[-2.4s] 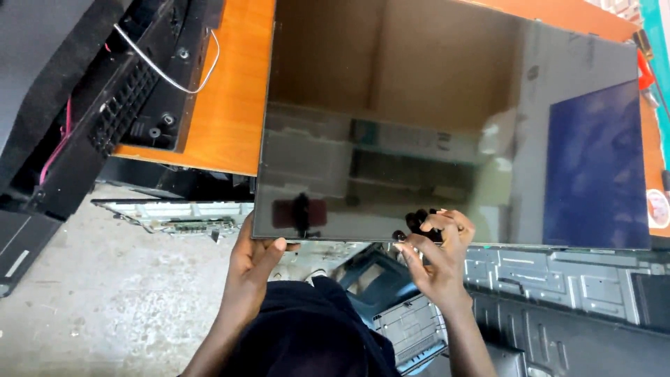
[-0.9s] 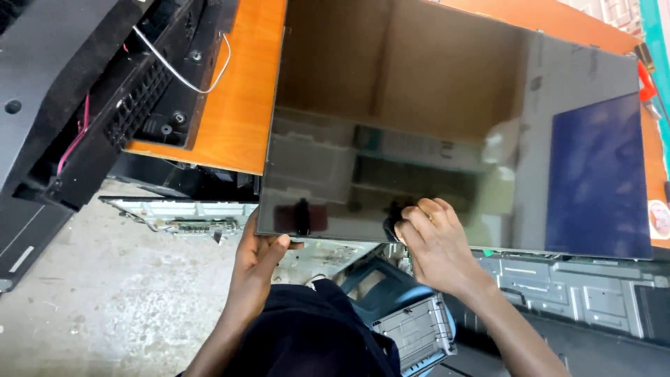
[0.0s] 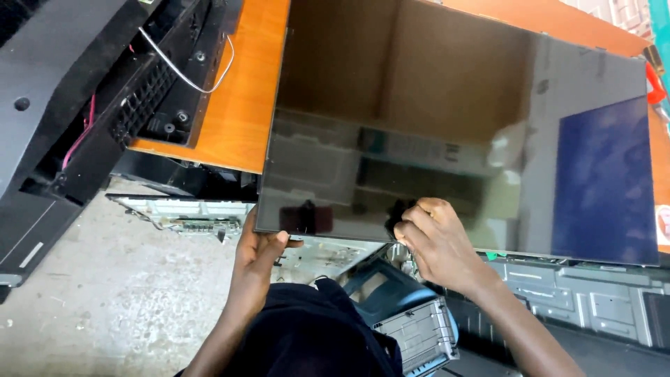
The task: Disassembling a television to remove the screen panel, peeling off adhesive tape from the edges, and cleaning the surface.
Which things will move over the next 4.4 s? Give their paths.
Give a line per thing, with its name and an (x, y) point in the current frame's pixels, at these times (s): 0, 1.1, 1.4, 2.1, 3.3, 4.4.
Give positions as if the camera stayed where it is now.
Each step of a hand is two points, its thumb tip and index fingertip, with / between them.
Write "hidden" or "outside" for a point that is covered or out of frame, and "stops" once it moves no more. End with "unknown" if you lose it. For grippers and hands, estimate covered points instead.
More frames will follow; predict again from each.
strip of clear adhesive tape: hidden hidden hidden hidden (417, 250) (471, 253)
left hand: (284, 235)/(276, 200) (362, 246)/(371, 251) (377, 235)/(392, 250) (381, 242)/(397, 258) (391, 240)/(400, 260) (386, 240)/(395, 255)
right hand: (409, 232)/(401, 236) (406, 244)/(404, 242) (414, 246)/(404, 243) (408, 252)/(412, 255) (415, 255)/(407, 266) (486, 264)/(484, 272)

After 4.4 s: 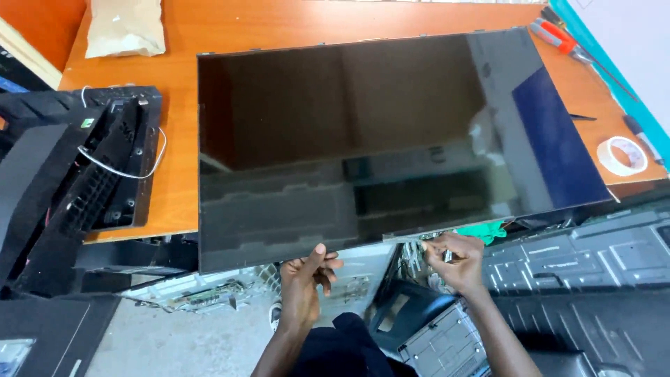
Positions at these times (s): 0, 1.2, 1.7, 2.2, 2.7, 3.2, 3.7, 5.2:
strip of clear adhesive tape: (408, 238) (489, 216) (552, 202) (647, 205) (583, 246) hidden hidden hidden
left hand: (320, 249)/(337, 261) (320, 243)/(337, 251) (320, 240)/(333, 250) (306, 237)/(322, 247) (307, 239)/(319, 247) (370, 244)/(378, 260) (530, 210)/(537, 209) (528, 217)/(519, 215)
right hand: (424, 243)/(425, 251) (544, 208)/(556, 229) (610, 194)/(612, 215) outside (554, 314)/(549, 310) (534, 225)/(516, 220) (528, 211)/(507, 216) (530, 213)/(512, 218)

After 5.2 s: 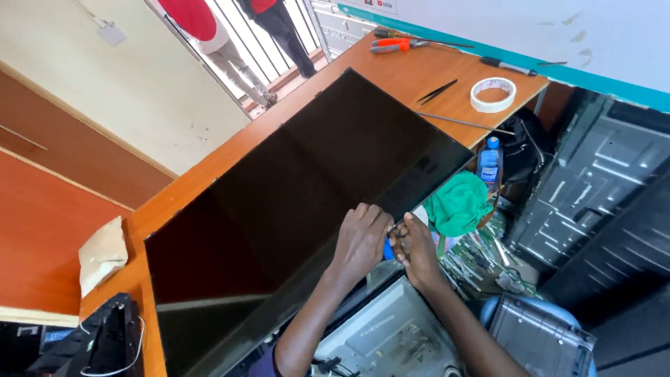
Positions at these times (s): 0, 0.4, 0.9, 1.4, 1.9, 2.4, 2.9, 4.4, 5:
left hand: (389, 226)/(390, 226) (391, 222)/(389, 225) (391, 221)/(389, 223) (391, 220)/(389, 223) (387, 219)/(387, 220) (389, 223)/(384, 226) (386, 222)/(378, 226) (380, 236)/(382, 233) (378, 242)/(379, 239)

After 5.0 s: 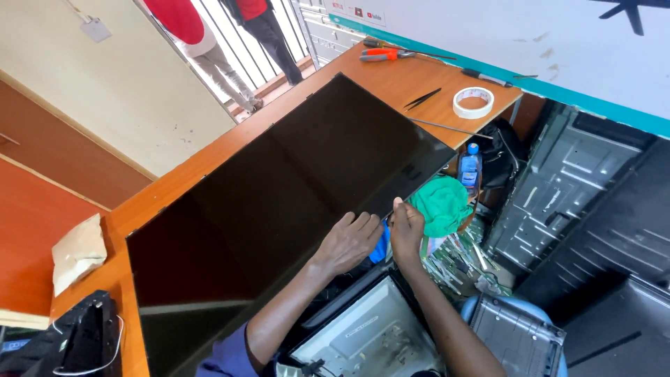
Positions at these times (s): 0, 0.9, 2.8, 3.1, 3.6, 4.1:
black TV screen panel: (288, 215) (288, 215) (285, 224) (283, 225) (293, 231) (316, 214)
strip of clear adhesive tape: (383, 222) (347, 257) hidden hidden hidden outside
left hand: (370, 232)/(370, 230) (332, 279)/(334, 274) outside/(191, 375) (187, 368)/(201, 373) (260, 376)/outside outside
right hand: (400, 199)/(394, 221) (400, 202)/(393, 224) (279, 296)/(319, 274) (301, 278)/(334, 255) (341, 227)/(336, 201) (369, 189)/(354, 166)

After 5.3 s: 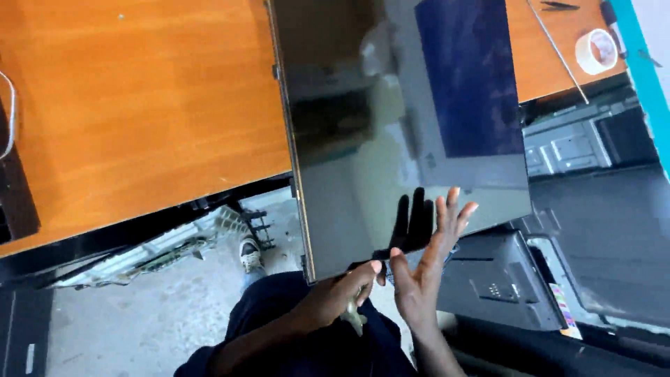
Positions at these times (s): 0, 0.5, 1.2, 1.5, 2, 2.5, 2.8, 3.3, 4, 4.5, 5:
left hand: (375, 261)/(363, 302) (375, 263)/(364, 298) (375, 261)/(354, 296) (376, 261)/(352, 296) (374, 262)/(375, 293) (373, 263)/(380, 291) (377, 265)/(381, 293) (375, 261)/(382, 290) (363, 260)/(374, 289) (359, 261)/(366, 289) (359, 262)/(363, 289)
right hand: (394, 244)/(440, 199) (392, 245)/(437, 192) (390, 239)/(435, 190) (396, 252)/(435, 194) (394, 250)/(391, 248) (409, 255)/(397, 250) (400, 255)/(397, 253) (407, 258)/(397, 252) (397, 282)/(392, 273) (390, 260)/(383, 271) (385, 257)/(385, 276)

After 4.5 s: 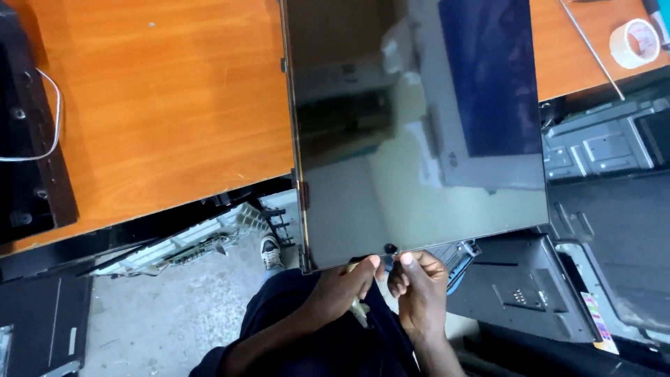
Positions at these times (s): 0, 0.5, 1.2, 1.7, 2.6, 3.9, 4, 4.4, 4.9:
black TV screen panel: (415, 84) (409, 87) (426, 89) (425, 91) (414, 71) (431, 75) (427, 78) (445, 76) (449, 78)
strip of clear adhesive tape: (358, 310) (355, 309) (370, 303) (374, 303) (363, 300) (373, 290) (363, 282) (395, 302) (432, 278)
strip of clear adhesive tape: (394, 258) (397, 250) (412, 250) (430, 249) (498, 233) (558, 213) (569, 216) hidden hidden
left hand: (373, 255)/(380, 283) (373, 256)/(377, 283) (381, 254)/(389, 282) (379, 253)/(408, 266) (370, 257)/(395, 263) (387, 253)/(406, 259) (373, 254)/(385, 257) (403, 262)/(409, 269) (431, 271)/(430, 279)
right hand: (405, 255)/(398, 266) (400, 252)/(399, 270) (410, 253)/(410, 268) (433, 249)/(436, 262) (530, 233)/(528, 245) (597, 218)/(584, 229) (614, 238)/(608, 244) (471, 268)/(471, 271) (548, 251)/(512, 253)

